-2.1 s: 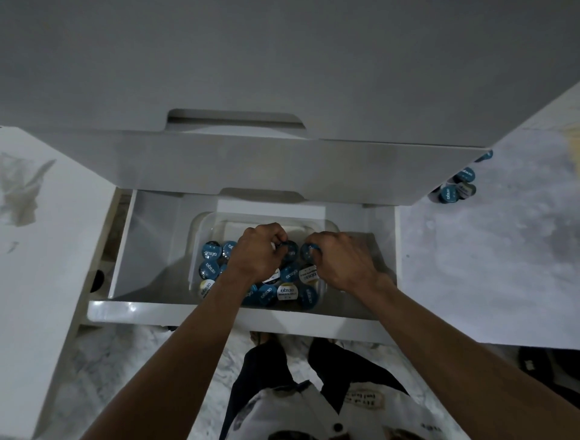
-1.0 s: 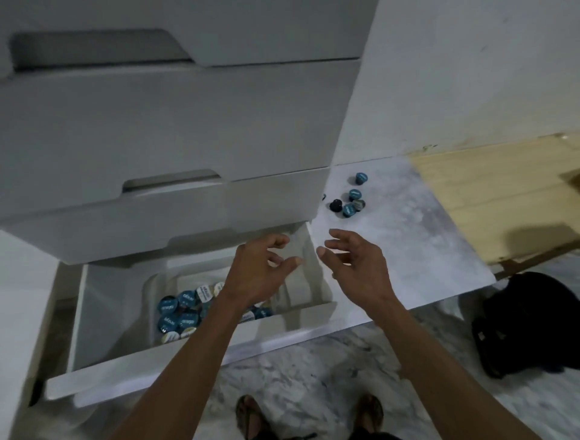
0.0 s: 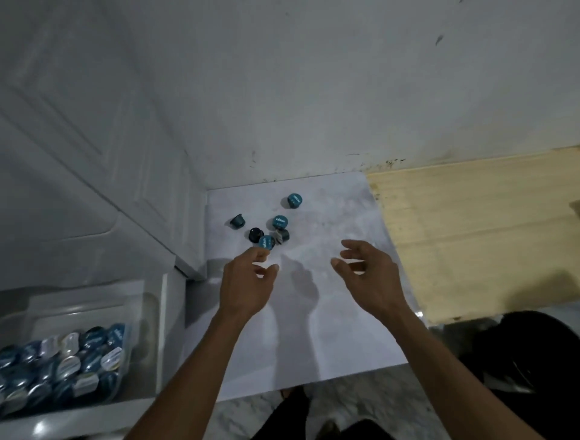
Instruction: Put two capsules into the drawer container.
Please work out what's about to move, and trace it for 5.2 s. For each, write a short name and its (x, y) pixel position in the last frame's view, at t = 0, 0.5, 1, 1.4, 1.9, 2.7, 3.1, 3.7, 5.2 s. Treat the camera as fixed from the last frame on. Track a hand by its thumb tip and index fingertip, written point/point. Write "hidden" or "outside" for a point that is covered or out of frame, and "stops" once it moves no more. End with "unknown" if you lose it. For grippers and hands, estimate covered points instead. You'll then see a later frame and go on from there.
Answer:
blue coffee capsule: (266, 242) (266, 242) (267, 243) (268, 246) (261, 246) (229, 372) outside outside (22, 331)
white-lidded coffee capsule: (282, 236) (282, 236) (283, 237) (294, 240) (298, 240) (292, 362) (122, 400) outside (38, 326)
left hand: (277, 266)/(268, 256) (270, 254)/(260, 240) (275, 246)/(265, 236) (275, 248)/(263, 241) (268, 252)/(259, 241) (240, 394)/(228, 373) outside outside (8, 333)/(17, 323)
right hand: (334, 258)/(343, 242) (293, 246)/(284, 230) (286, 245)/(283, 235) (294, 247)/(297, 237) (296, 248)/(301, 236) (295, 381)/(299, 358) (116, 423)/(119, 400) outside (25, 332)/(29, 323)

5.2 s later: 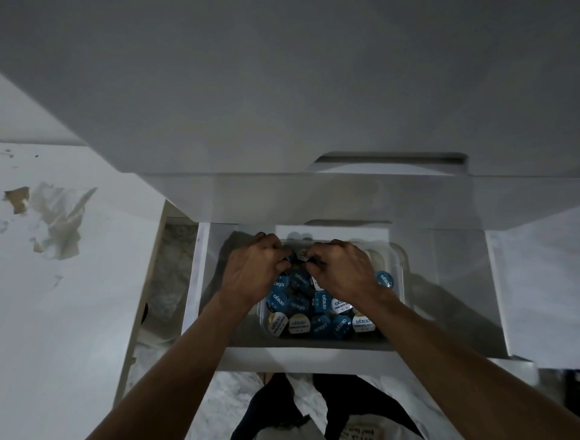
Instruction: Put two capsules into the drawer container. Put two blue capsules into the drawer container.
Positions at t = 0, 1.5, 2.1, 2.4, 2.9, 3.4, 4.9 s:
blue coffee capsule: (287, 259) (282, 256) (278, 255) stops
blue coffee capsule: (474, 181) (474, 181) (474, 181) (474, 181) (474, 181) (474, 181) (490, 192)
blue coffee capsule with dark body: (494, 200) (494, 200) (494, 200) (494, 200) (494, 200) (494, 200) (523, 220)
left hand: (290, 258)/(289, 250) (285, 256)/(284, 249) (301, 274)/(299, 259) (418, 300)/(410, 276) outside outside/(570, 250) (498, 196)/(489, 185)
right hand: (308, 262)/(304, 253) (306, 260)/(305, 244) (315, 282)/(329, 261) (444, 315)/(457, 294) outside outside (527, 223)/(523, 204)

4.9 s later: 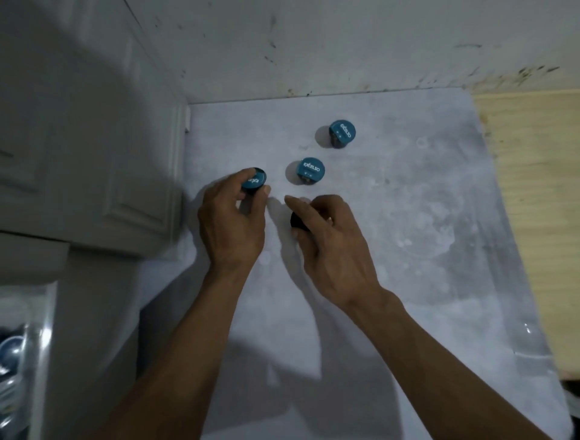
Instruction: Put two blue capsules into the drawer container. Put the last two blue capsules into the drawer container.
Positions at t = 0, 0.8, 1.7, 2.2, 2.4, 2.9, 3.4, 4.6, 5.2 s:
blue coffee capsule: (254, 179) (259, 193) outside outside outside outside outside outside outside
blue coffee capsule with dark body: (300, 220) (312, 214) outside outside outside outside outside stops
left hand: (265, 185)/(252, 168) (270, 205)/(253, 188) unknown
right hand: (301, 225)/(296, 196) (312, 231)/(324, 213) outside outside outside outside outside outside outside

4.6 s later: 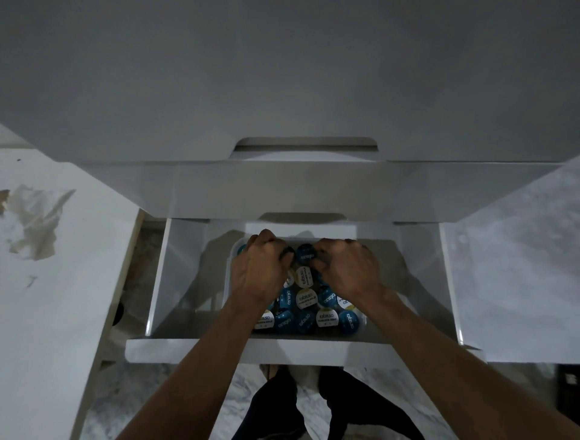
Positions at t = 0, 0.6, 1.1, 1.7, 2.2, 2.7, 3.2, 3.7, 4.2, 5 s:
blue coffee capsule: (491, 186) (491, 186) (491, 186) (491, 186) (491, 186) (490, 187) (492, 187) (568, 223) (543, 318) (333, 261)
blue coffee capsule: (507, 164) (507, 164) (507, 164) (507, 164) (507, 164) (504, 166) (520, 190) outside outside (364, 260)
left hand: (287, 248)/(286, 250) (345, 258)/(337, 240) outside (574, 196)/(554, 178) (506, 198)/(487, 180) (498, 193)/(486, 183) (500, 194)/(488, 184) outside/(570, 219) (557, 339)/(557, 320) (340, 271)/(336, 261)
right hand: (315, 256)/(313, 249) (368, 266)/(383, 247) outside outside (513, 179)/(527, 158) (500, 177)/(504, 167) (516, 195)/(523, 189) outside outside (368, 269)/(365, 254)

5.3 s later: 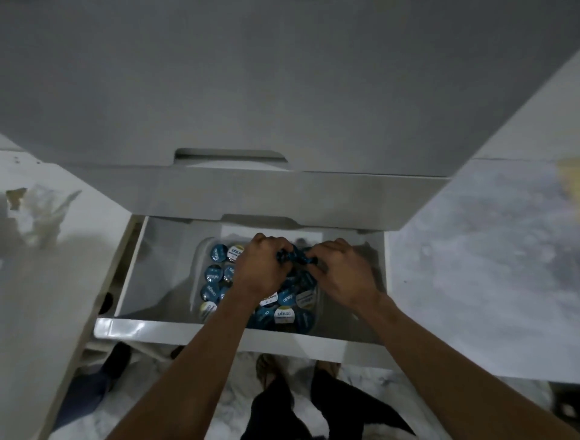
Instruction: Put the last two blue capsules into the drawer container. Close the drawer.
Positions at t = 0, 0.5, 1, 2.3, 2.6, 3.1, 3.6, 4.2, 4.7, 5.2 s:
white plastic drawer: (254, 340) (254, 340) (254, 340) (254, 340) (254, 340) (254, 340) (254, 340) (254, 340) (255, 318) (262, 265)
left hand: (291, 262)/(294, 247) (288, 261)/(294, 248) (288, 258)/(293, 260) (282, 257)/(284, 260) (280, 260)/(281, 254) (278, 271)/(278, 256) (211, 340)/(208, 321) (203, 361)/(172, 316) (223, 321)/(177, 300) (229, 259)/(191, 228)
right hand: (309, 262)/(308, 257) (310, 264)/(307, 257) (316, 268)/(311, 265) (310, 266)/(305, 257) (306, 258)/(301, 246) (301, 264)/(303, 250) (276, 340)/(279, 321) (260, 367)/(288, 331) (281, 326)/(302, 308) (283, 262)/(307, 234)

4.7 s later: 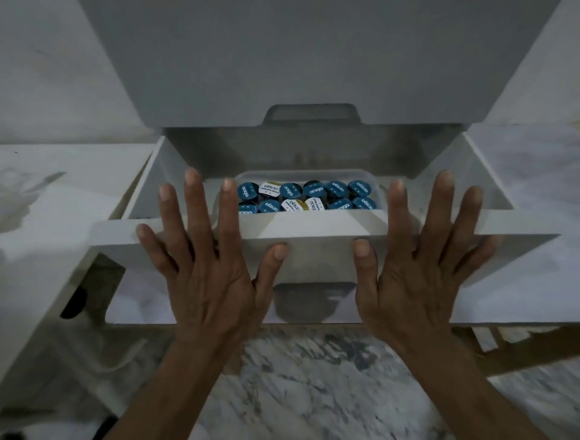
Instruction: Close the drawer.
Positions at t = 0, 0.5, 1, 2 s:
white plastic drawer: (317, 247) (316, 183) (311, 165) (309, 158)
left hand: (276, 240)/(219, 180) (278, 162)/(234, 108) (279, 143)/(238, 94) (282, 134)/(236, 87)
right hand: (366, 234)/(407, 180) (354, 158)/(386, 108) (347, 139)/(382, 92) (342, 133)/(385, 94)

